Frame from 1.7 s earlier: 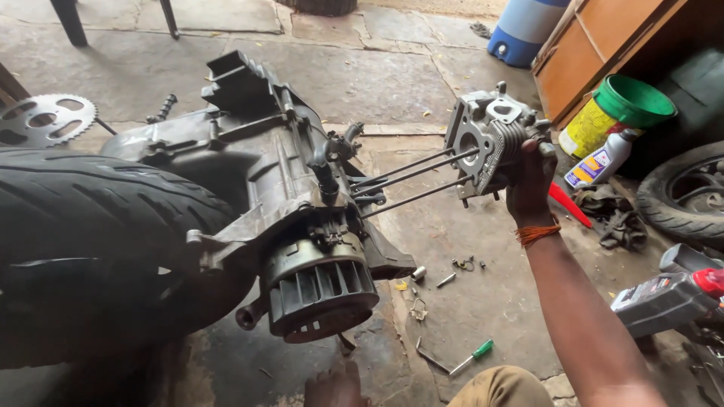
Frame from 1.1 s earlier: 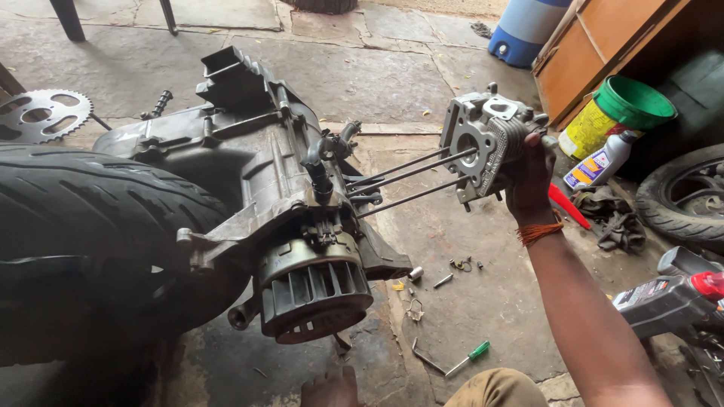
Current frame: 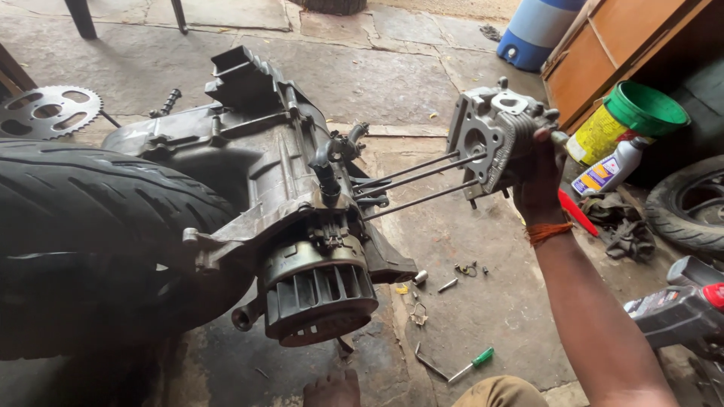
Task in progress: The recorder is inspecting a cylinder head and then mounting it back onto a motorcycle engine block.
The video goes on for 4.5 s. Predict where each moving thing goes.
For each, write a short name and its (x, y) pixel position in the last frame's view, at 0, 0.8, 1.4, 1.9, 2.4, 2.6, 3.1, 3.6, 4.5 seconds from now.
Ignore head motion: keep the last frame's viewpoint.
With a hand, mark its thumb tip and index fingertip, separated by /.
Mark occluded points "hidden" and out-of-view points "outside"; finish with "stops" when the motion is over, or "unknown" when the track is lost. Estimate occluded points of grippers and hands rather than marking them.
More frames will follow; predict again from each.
finned metal cylinder head: (498, 140) (476, 143) (462, 146) (465, 137) (465, 137) (465, 137) (465, 137) (465, 137) (454, 134)
left hand: (352, 392)/(345, 374) (350, 399)/(344, 377) (367, 406)/(346, 368) (353, 404)/(336, 370) (417, 285)/(425, 256) (420, 151)/(415, 137) (366, 141)/(364, 140) (349, 138)/(350, 144) (377, 165)/(373, 164)
right hand: (546, 131)/(527, 123) (496, 163)/(506, 132) (485, 171)/(492, 125) (445, 230)/(462, 210) (392, 248)/(388, 248) (390, 253)/(387, 251) (391, 237)/(386, 236) (356, 220)/(353, 201) (418, 183)/(404, 168)

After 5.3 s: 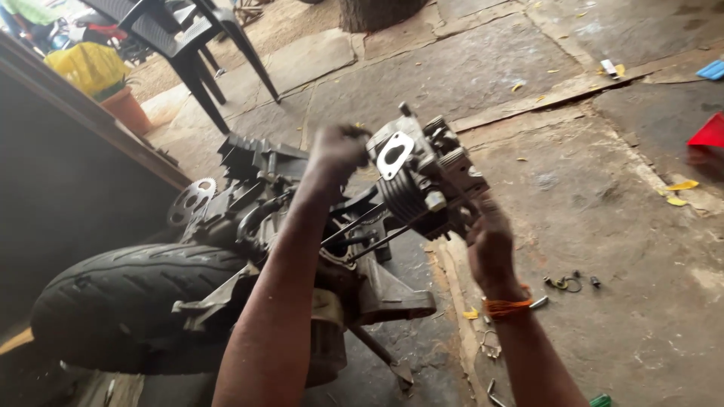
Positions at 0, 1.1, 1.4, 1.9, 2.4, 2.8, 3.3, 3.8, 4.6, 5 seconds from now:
finned metal cylinder head: (428, 172) (434, 166) (413, 174) (381, 201) (375, 195) (375, 201) (391, 194) (423, 177) (377, 207) (374, 212)
dark timing chain: hidden (239, 114) (232, 114) (288, 165) (331, 205) (334, 214) (339, 202) (370, 194) hidden hidden
left hand: (370, 148)/(371, 142) (275, 95)/(261, 85) (277, 92)/(264, 83) (278, 93)/(269, 83) (339, 114)/(338, 103) (347, 131)/(348, 131) (378, 146)/(363, 156) (405, 127)/(396, 134) (340, 149)/(344, 144) (344, 151)/(344, 140)
right hand: (484, 195)/(465, 195) (499, 175)/(517, 122) (431, 155)/(423, 113) (386, 191)/(395, 146) (384, 188)/(403, 136) (388, 188)/(400, 139) (441, 215)/(444, 168) (437, 221)/(444, 183) (392, 259)/(409, 207) (407, 261)/(412, 211)

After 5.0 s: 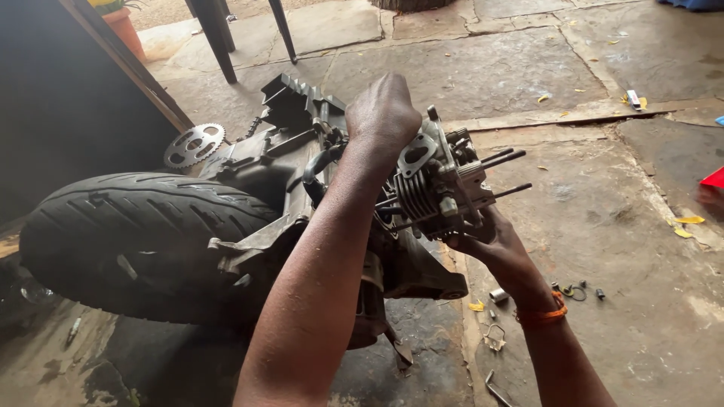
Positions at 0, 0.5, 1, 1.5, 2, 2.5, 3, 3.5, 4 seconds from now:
dark timing chain: hidden hidden hidden hidden hidden (386, 83) (406, 88) hidden hidden
left hand: (400, 114)/(401, 103) (409, 84)/(413, 99) (408, 81)/(414, 89) (407, 106)/(398, 111) (362, 106)/(369, 103) (375, 40)/(370, 30) (407, 76)/(393, 57) (474, 125)/(457, 97) (469, 112)/(450, 110)
right hand: (451, 238)/(456, 191) (439, 240)/(432, 222) (449, 234)/(447, 218) (442, 223)/(437, 205) (501, 208)/(495, 196) (499, 203)/(495, 195) (486, 212)/(482, 204) (454, 229)/(453, 219) (438, 258)/(435, 238)

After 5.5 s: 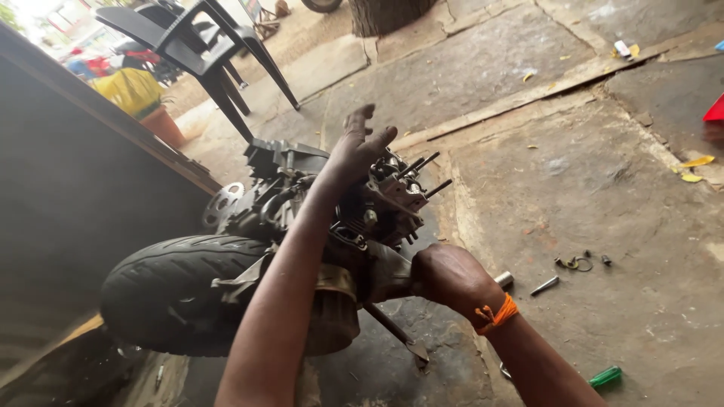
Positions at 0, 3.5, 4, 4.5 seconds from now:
right hand: (417, 282)/(425, 280) outside/(417, 388) (425, 392)/(423, 370) outside

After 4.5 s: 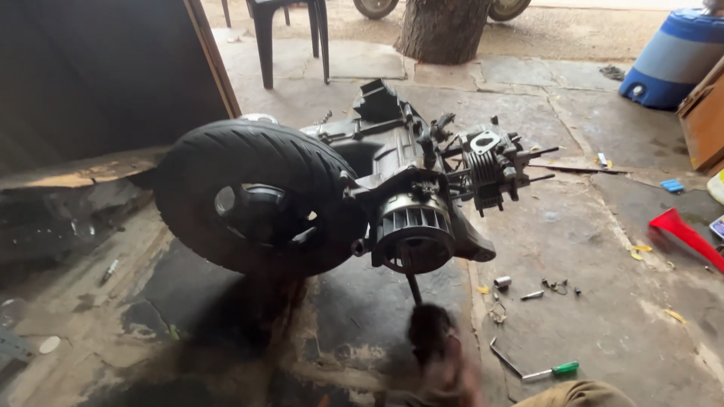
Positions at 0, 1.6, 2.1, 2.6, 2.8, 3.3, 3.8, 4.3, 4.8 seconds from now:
dark greasy rag: hidden (417, 341) (439, 326) (415, 310) (365, 299) (324, 380) stops
right hand: (443, 326)/(420, 328) (437, 350)/(418, 338) (445, 320)/(435, 311) (424, 345)/(437, 310) (410, 366)/(399, 346) (421, 373)/(416, 368) (424, 371)/(424, 370) stops

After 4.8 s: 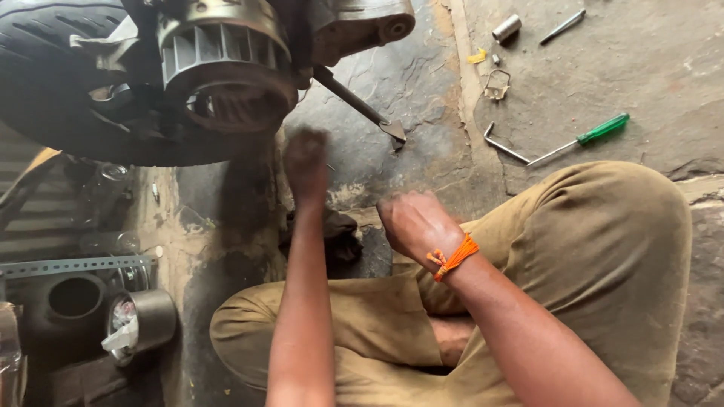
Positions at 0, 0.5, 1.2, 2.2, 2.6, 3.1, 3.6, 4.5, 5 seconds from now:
left hand: (321, 137)/(317, 138) (271, 114)/(267, 95) (285, 123)/(273, 113) (216, 105)/(174, 72) (200, 104)/(129, 82) (233, 95)/(134, 85) (227, 89)/(141, 87) (189, 81)/(159, 55) (207, 79)/(191, 53)
right hand: (392, 218)/(393, 218) (393, 213)/(394, 213) (399, 225)/(398, 225) (406, 232)/(406, 230) (383, 204)/(366, 172) (357, 135)/(335, 86) (359, 128)/(335, 82) (372, 111)/(379, 27) (570, 63)/(568, 37)

